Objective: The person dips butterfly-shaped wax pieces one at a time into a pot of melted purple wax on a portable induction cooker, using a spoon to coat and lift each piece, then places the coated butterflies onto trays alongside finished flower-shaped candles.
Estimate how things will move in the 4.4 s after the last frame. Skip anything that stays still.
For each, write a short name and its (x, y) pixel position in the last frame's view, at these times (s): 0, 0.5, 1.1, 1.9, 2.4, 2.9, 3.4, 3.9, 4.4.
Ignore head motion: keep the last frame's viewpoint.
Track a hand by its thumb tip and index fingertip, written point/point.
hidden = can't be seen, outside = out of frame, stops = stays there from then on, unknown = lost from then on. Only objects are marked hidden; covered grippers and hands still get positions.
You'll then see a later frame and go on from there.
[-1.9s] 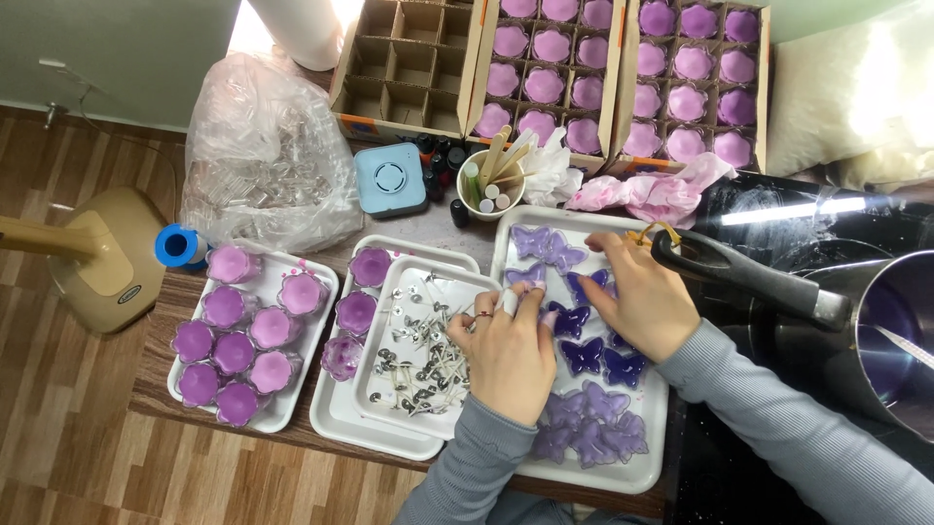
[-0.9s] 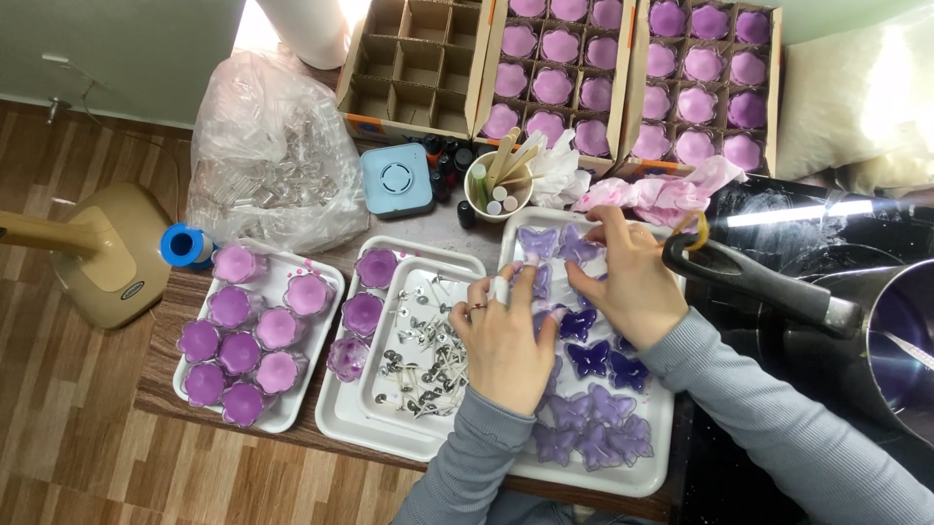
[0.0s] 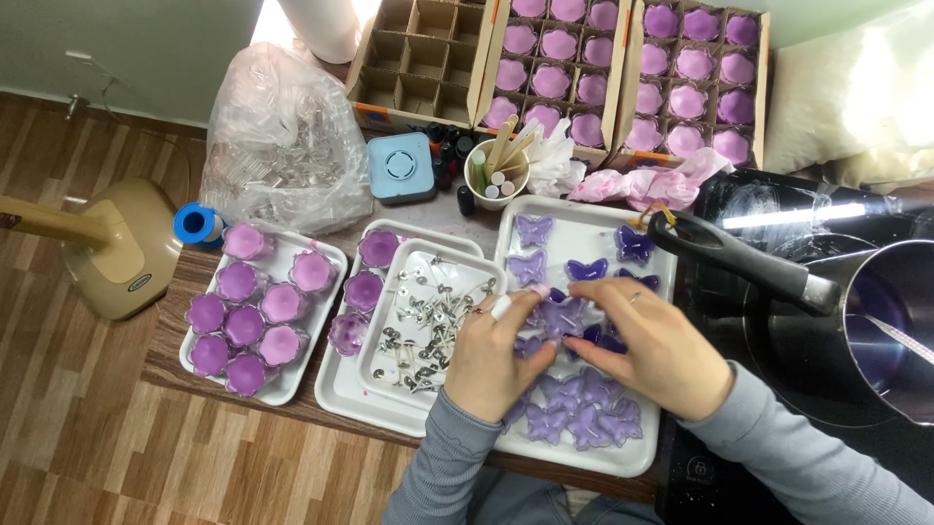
purple butterfly candle: (559, 314) (537, 297) stops
dark purple butterfly candle: (587, 270) (585, 274) (587, 267) (587, 241) stops
dark purple butterfly candle: (571, 306) (571, 306) (571, 306) (571, 306) (571, 306) (568, 305) (565, 301) (578, 287) (588, 276)
left hand: (551, 344)/(539, 291) (531, 326)/(510, 277) (530, 324)/(509, 275) (530, 323)/(509, 274) (529, 322)/(508, 273) (530, 318)/(508, 272) (528, 320)/(504, 272) (530, 321)/(507, 272) (533, 321)/(512, 272)
right hand: (571, 347)/(573, 290) (600, 299)/(597, 254) (599, 291)/(596, 242) (599, 263)/(597, 215) (587, 291)/(592, 249) (560, 329)/(559, 270) (554, 323)/(553, 265) (570, 306)/(570, 252) (582, 297)/(585, 245)

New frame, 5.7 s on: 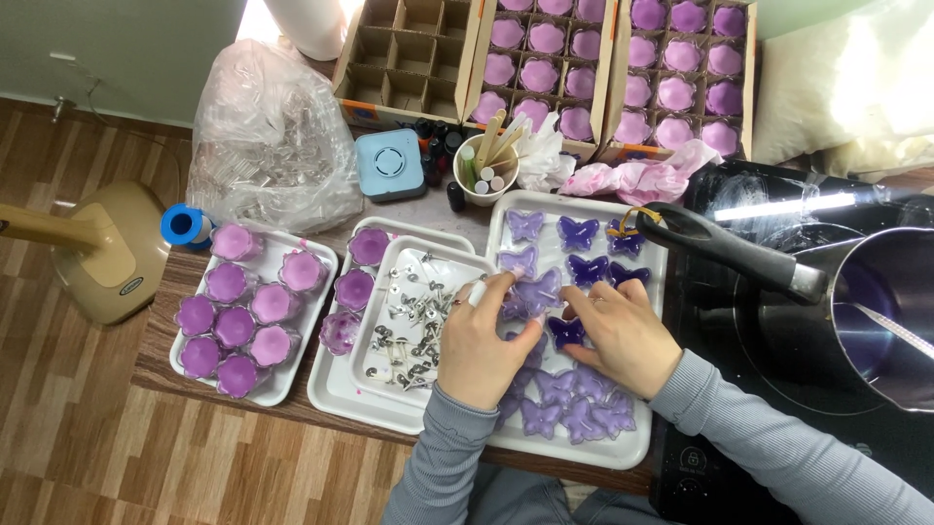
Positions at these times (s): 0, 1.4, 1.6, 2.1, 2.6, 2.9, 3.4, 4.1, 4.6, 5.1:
long metal spoon: (879, 321) (879, 321) (879, 321) (879, 321) (879, 321) (879, 321) (881, 323) (922, 334) (850, 351) (868, 344)
purple butterfly candle: (537, 290) (529, 289) (529, 289) (571, 308) (715, 391) (793, 405) (844, 387) (856, 385) (843, 377) (861, 374)
dark purple butterfly candle: (566, 331) (576, 305) (577, 303) (570, 304) stops
left hand: (536, 319)/(512, 271) (527, 318)/(503, 272) (529, 319)/(505, 272) (568, 339)/(542, 285) (689, 422)/(684, 358) (769, 439)/(771, 367) (823, 421)/(815, 352) (832, 418)/(833, 348) (820, 410)/(818, 337) (842, 406)/(838, 332)
right hand: (566, 354)/(559, 296) (575, 325)/(573, 270) (577, 327)/(574, 267) (623, 359)/(639, 332) (838, 441)/(860, 431) outside outside outside outside outside

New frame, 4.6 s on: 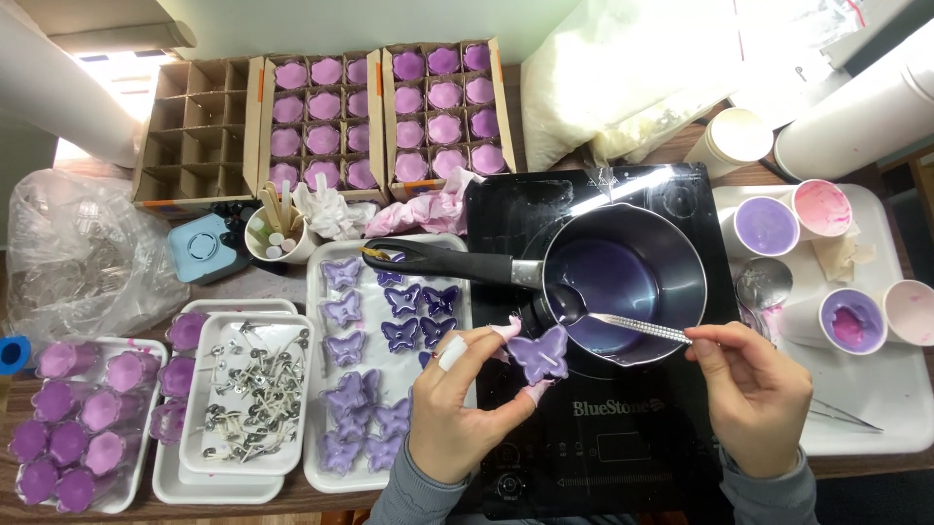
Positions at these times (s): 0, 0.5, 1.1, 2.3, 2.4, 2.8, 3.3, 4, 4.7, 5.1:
long metal spoon: (620, 322) (637, 312) (709, 290) (721, 322) (720, 305) (685, 283) (632, 318) (680, 283) (700, 284) (702, 296)
purple butterfly candle: (539, 354) (541, 349) (572, 318) (572, 315) (571, 314) (543, 304) (541, 305) (551, 304) (567, 305) (567, 306)
left hand: (533, 387)/(508, 327) (538, 380)/(512, 320) (574, 352)/(546, 294) (585, 340)/(560, 283) (583, 341)/(557, 282) (546, 338)/(514, 283) (544, 339)/(506, 284) (553, 337)/(521, 283) (580, 332)/(553, 274) (580, 330)/(553, 273)
right hand: (700, 339)/(696, 328) (728, 342)/(719, 335) (844, 330)/(835, 330) (873, 368)/(864, 352) (881, 352)/(862, 346) (780, 310)/(778, 308) (708, 326)/(704, 312) (789, 310)/(786, 309) (834, 304)/(829, 304) (837, 318)/(839, 324)

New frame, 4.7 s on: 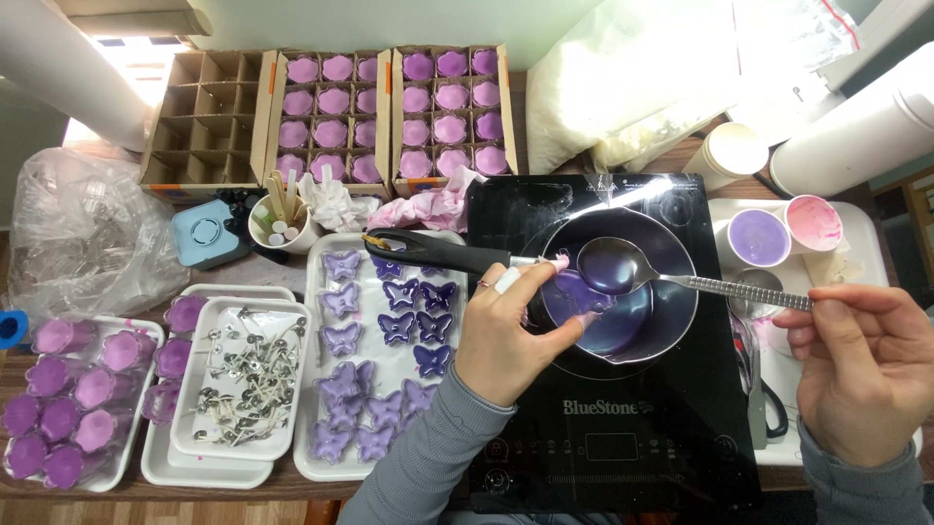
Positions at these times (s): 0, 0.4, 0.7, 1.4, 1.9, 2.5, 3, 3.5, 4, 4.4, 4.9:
long metal spoon: (700, 284) (702, 295) (702, 307) (722, 267) (660, 304) (657, 300) (715, 262) (706, 275) (706, 285) (712, 304) (740, 277)
left hand: (586, 320)/(562, 263) (586, 319)/(563, 261) (585, 319)/(559, 261) (578, 320)/(552, 265) (567, 320)/(541, 266) (563, 317)/(538, 261) (576, 319)/(550, 266) (586, 316)/(564, 260) stops
right hand: (829, 306)/(825, 306) (833, 319)/(834, 325) (841, 349)/(845, 336) (842, 294)/(835, 296) (716, 314)/(715, 303) (749, 310)/(738, 304) (833, 287)/(827, 288) (833, 289)/(824, 290) (847, 295)/(837, 299) (858, 341)/(850, 339) (904, 325)/(876, 317)

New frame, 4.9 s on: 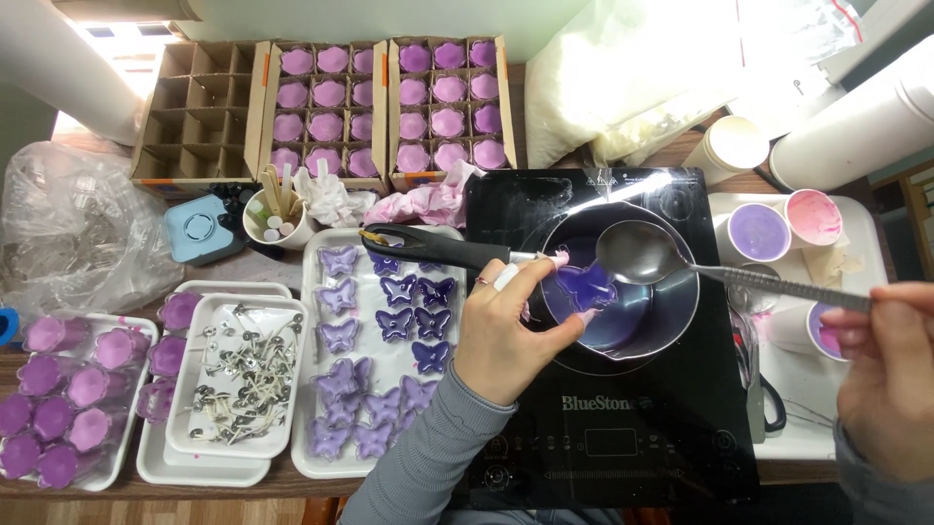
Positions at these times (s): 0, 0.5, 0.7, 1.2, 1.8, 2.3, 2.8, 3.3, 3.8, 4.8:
long metal spoon: (737, 276) (744, 298) (705, 318) (753, 314) (726, 324) (716, 321) (715, 320) (732, 317) (709, 285) (643, 272)
purple butterfly candle: (581, 287) (581, 279) (582, 281) (581, 280) (580, 277) (579, 280) (579, 282) (581, 280) (575, 282) (532, 303)
left hand: (586, 317)/(562, 259) (584, 313)/(556, 260) (586, 314)/(557, 261) (585, 312)/(555, 262) (586, 310)/(553, 259) (587, 310)/(554, 260) (587, 311)/(556, 260) (587, 312)/(556, 259) (580, 318)/(546, 264) (535, 338)/(503, 284)
right hand: (900, 324)/(872, 316) (883, 382)/(860, 369) (793, 374)/(797, 369) (921, 393)/(889, 391) (869, 398)/(855, 394) (862, 394)/(855, 385) (859, 393)/(855, 382) (886, 397)/(867, 390) (824, 313)/(821, 307) (711, 295)/(736, 285)

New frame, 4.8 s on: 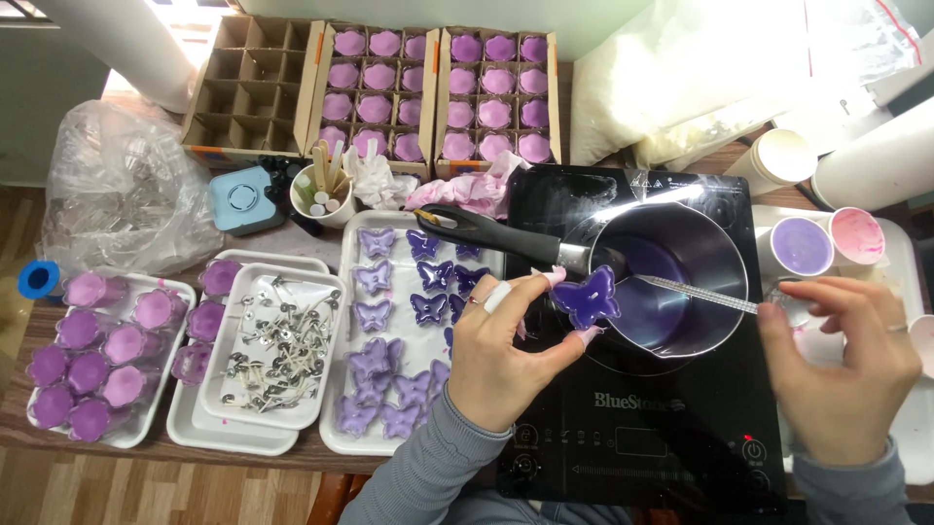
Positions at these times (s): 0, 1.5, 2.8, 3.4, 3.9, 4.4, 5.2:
purple butterfly candle: (585, 298) (444, 343) (415, 326) stops
left hand: (586, 334)/(558, 277) (441, 376)/(413, 326) (410, 355)/(393, 311) (406, 355)/(388, 313) (402, 349)/(384, 316) (362, 323)/(351, 302) (382, 336)/(370, 315)
right hand: (764, 305)/(791, 297) (466, 372)/(453, 291) (425, 350)/(409, 288) (430, 344)/(417, 287) (432, 344)/(416, 287) (435, 346)/(426, 289) (436, 347)/(430, 297)

